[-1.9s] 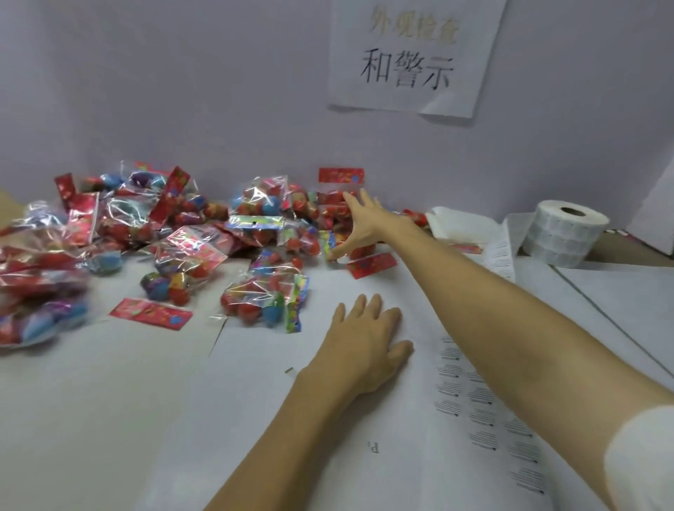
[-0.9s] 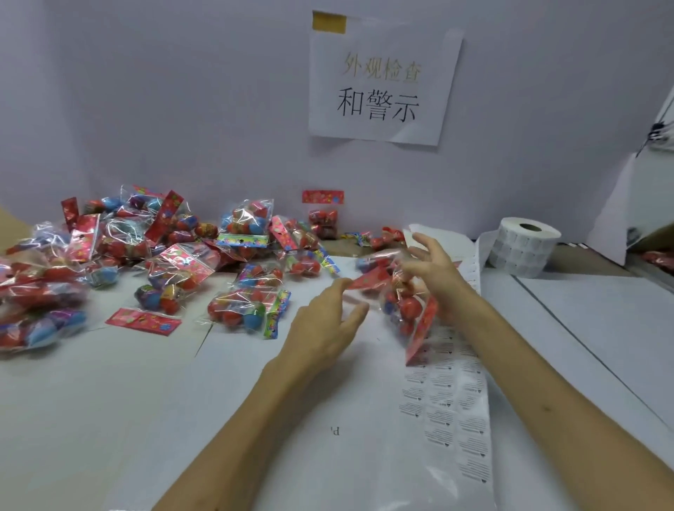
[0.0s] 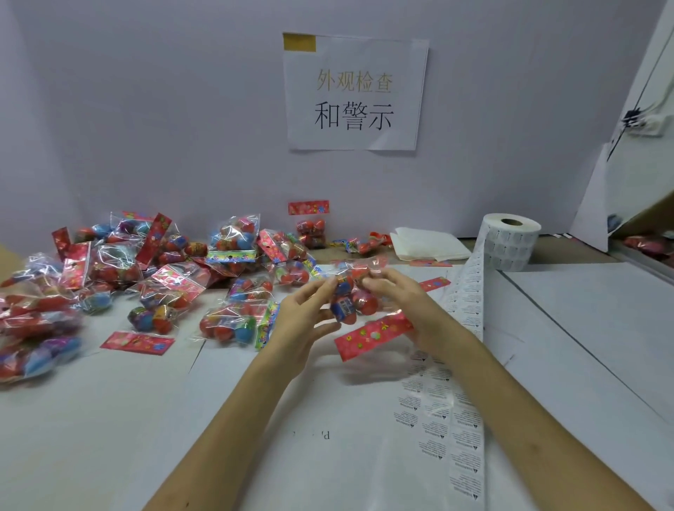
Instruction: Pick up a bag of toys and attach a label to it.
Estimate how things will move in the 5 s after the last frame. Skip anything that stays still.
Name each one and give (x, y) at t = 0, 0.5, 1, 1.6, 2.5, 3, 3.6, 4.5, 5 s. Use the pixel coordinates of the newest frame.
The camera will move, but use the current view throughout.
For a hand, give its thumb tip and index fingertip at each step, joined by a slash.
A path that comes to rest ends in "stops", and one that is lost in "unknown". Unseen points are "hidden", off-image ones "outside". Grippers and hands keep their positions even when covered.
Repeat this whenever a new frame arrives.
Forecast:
clear bag of toy eggs with red header: (360, 306) (353, 287) (350, 282) (354, 280) (347, 290) (351, 273) (353, 298) (351, 301) (356, 303)
left hand: (337, 277)/(347, 282) (358, 291)/(363, 300) (352, 289)/(357, 298) (348, 284)/(356, 294) (313, 289)/(321, 268) (326, 267)/(339, 276) (346, 289)/(353, 288) stops
right hand: (361, 283)/(355, 280) (357, 286)/(356, 275) (358, 279)/(348, 291) (357, 281)/(349, 289) (365, 270)/(351, 291) (367, 281)/(359, 279) (357, 291)/(353, 287) (353, 296)/(352, 290) (362, 283)/(358, 289)

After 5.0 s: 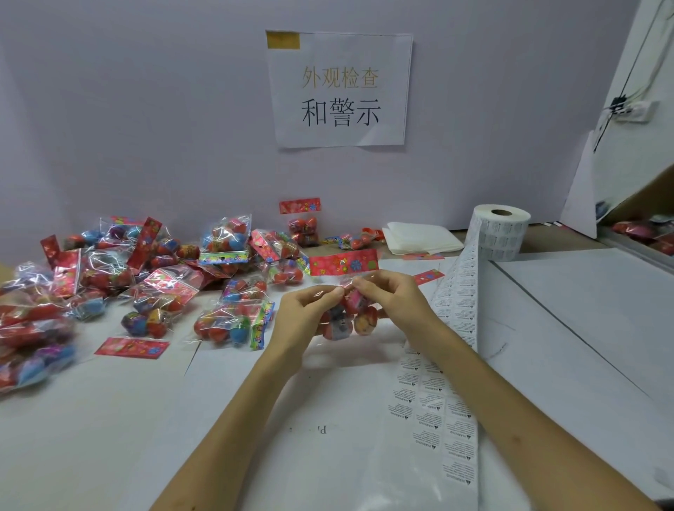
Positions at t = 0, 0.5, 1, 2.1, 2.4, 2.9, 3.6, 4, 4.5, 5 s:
clear bag of toy eggs with red header: (347, 298) (358, 275) (327, 283) (309, 287) stops
long white label strip trailing from roll: (433, 379) (433, 379) (433, 379) (393, 346) (378, 326) (371, 311) (349, 304) (349, 304) (382, 327) (409, 376)
small white warning label: hidden hidden hidden hidden hidden hidden hidden (354, 291) (384, 258) (362, 274)
left hand: (340, 287)/(345, 287) (335, 277)/(332, 267) (336, 290)/(339, 277) (310, 284)/(298, 263) (335, 279)/(334, 304) (369, 323)/(368, 316) (344, 310)/(355, 296) (345, 308)/(356, 294) (377, 310)/(362, 333) (351, 288)/(362, 278)
right hand: (354, 279)/(351, 285) (366, 274)/(373, 273) (359, 282)/(355, 269) (378, 293)/(373, 295) (376, 275)/(369, 285) (401, 262)/(413, 252) (350, 301)/(354, 288) (354, 295)/(357, 294) (388, 256)/(386, 253) (360, 274)/(363, 255)

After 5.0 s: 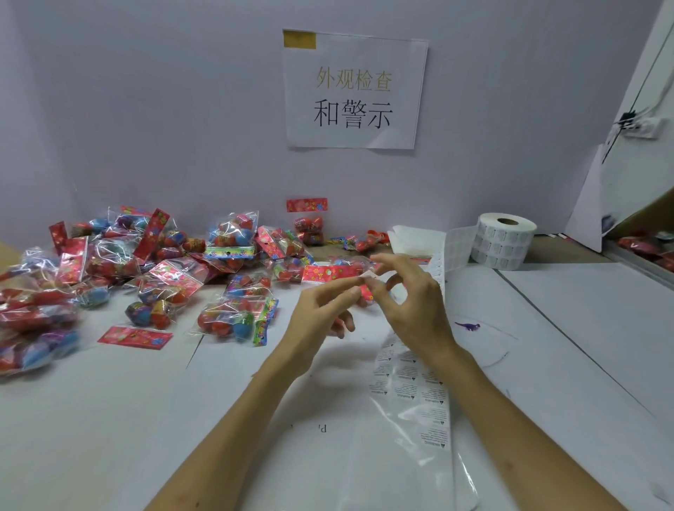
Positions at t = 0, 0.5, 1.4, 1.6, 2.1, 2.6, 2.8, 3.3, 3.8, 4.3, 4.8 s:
clear bag of toy eggs with red header: (330, 279) (330, 279) (335, 303) (340, 286) (312, 271) (302, 270) (301, 270) (299, 272) (316, 268) (326, 269) (326, 272)
small white warning label: (369, 275) (362, 287) (372, 260) (388, 246) (363, 254) (341, 269) (341, 269) (337, 270) (351, 285) (353, 294) (352, 295)
left hand: (357, 288)/(368, 279) (348, 305)/(370, 289) (320, 300)/(303, 283) (330, 306)/(314, 287) (326, 290)/(324, 283) (324, 282)/(327, 277) (324, 279)/(328, 274) (321, 278)/(326, 276) (330, 281)/(332, 277) (337, 280)/(337, 276) (352, 289)/(337, 276)
right hand: (367, 275)/(371, 256) (365, 292)/(363, 283) (357, 310)/(366, 253) (361, 297)/(386, 241) (385, 281)/(369, 253) (369, 295)/(345, 273) (368, 295)/(343, 272) (355, 305)/(343, 269) (360, 276)/(358, 270) (356, 284)/(357, 275) (356, 287)/(355, 275)

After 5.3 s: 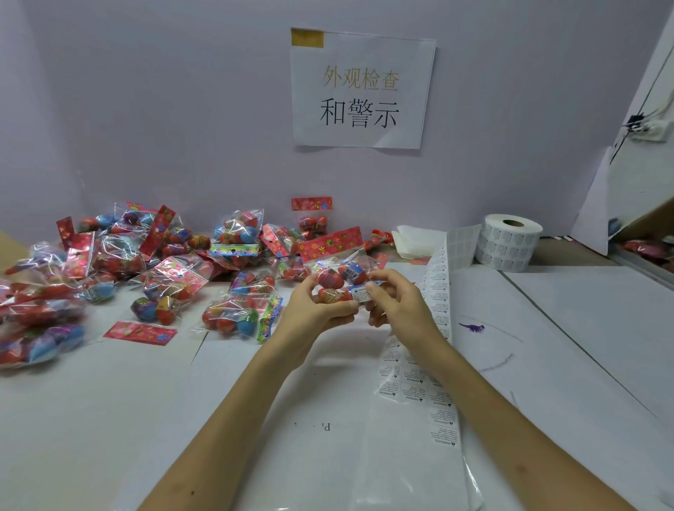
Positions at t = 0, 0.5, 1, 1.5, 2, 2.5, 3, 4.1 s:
clear bag of toy eggs with red header: (338, 271) (337, 270) (336, 268) (336, 270) (336, 269) (336, 271) (340, 271) (366, 286)
left hand: (359, 306)/(345, 282) (360, 292)/(347, 278) (359, 298)/(345, 278) (360, 290)/(346, 278) (360, 300)/(344, 279) (355, 288)/(345, 277) (356, 294)/(349, 282) (348, 315)/(352, 285)
right hand: (367, 282)/(365, 275) (364, 281)/(362, 273) (356, 287)/(361, 272) (361, 284)/(360, 272) (361, 284)/(360, 273) (363, 283)/(362, 276) (361, 282)/(362, 270) (377, 298)/(384, 289)

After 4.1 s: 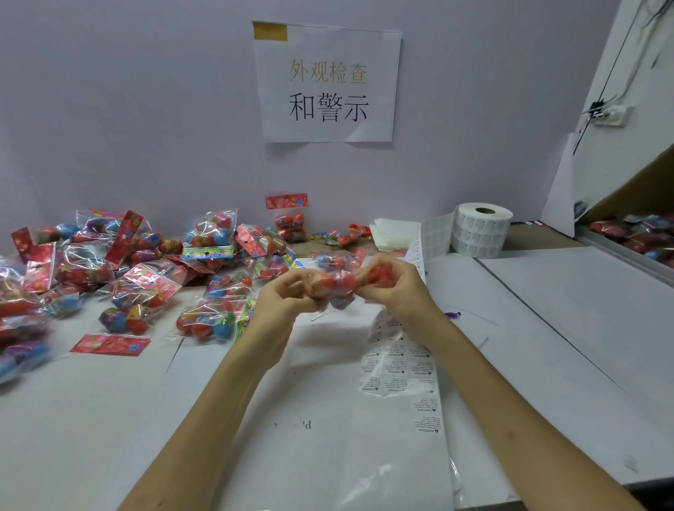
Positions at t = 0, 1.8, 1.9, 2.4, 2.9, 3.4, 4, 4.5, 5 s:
clear bag of toy eggs with red header: hidden (331, 263) (331, 263) (331, 263) (335, 263) (341, 258) (328, 282) (322, 282) (326, 275)
left hand: (325, 311)/(327, 281) (302, 276)/(319, 277) (306, 284)/(319, 285) (329, 324)/(325, 302) (331, 320)/(326, 302) (331, 284)/(328, 276) (325, 279)/(323, 273) (316, 277)/(311, 272) (321, 290)/(325, 297)
right hand: (354, 292)/(359, 283) (508, 220)/(506, 212) (473, 230)/(468, 221) (322, 278)/(332, 251) (342, 272)/(344, 262) (371, 247)/(359, 249) (345, 267)/(340, 266) (329, 289)/(336, 270) (330, 267)/(342, 276)

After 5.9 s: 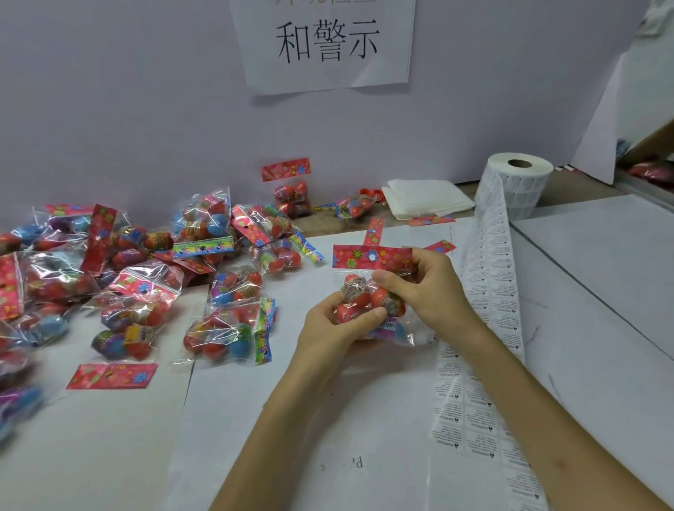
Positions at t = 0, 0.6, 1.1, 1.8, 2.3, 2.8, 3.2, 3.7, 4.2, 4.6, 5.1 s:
clear bag of toy eggs with red header: (371, 296) (362, 293) (357, 309) (307, 306) (328, 316) stops
long white label strip trailing from roll: (474, 385) (474, 385) (474, 385) (474, 385) (411, 351) (429, 323) (389, 306) (370, 308) (371, 303) (373, 304) (362, 304)
small white warning label: hidden hidden hidden hidden hidden hidden hidden hidden (374, 301) (378, 292) (398, 252)
left hand: (384, 313)/(374, 297) (367, 286)/(364, 286) (347, 289)/(353, 293) (319, 283)/(261, 250) (319, 275)/(309, 263) (414, 364)/(426, 351) (383, 338)/(389, 312) (364, 316)/(366, 301) (369, 324)/(366, 289) (374, 324)/(363, 280) (341, 291)/(307, 250)
right hand: (371, 273)/(375, 262) (364, 278)/(371, 289) (363, 290)/(368, 291) (437, 256)/(476, 228) (401, 287)/(384, 283) (426, 242)/(421, 231) (423, 243)/(422, 243) (370, 316)/(379, 293) (371, 303)/(375, 301) (377, 290)/(381, 297) (401, 246)/(407, 243)

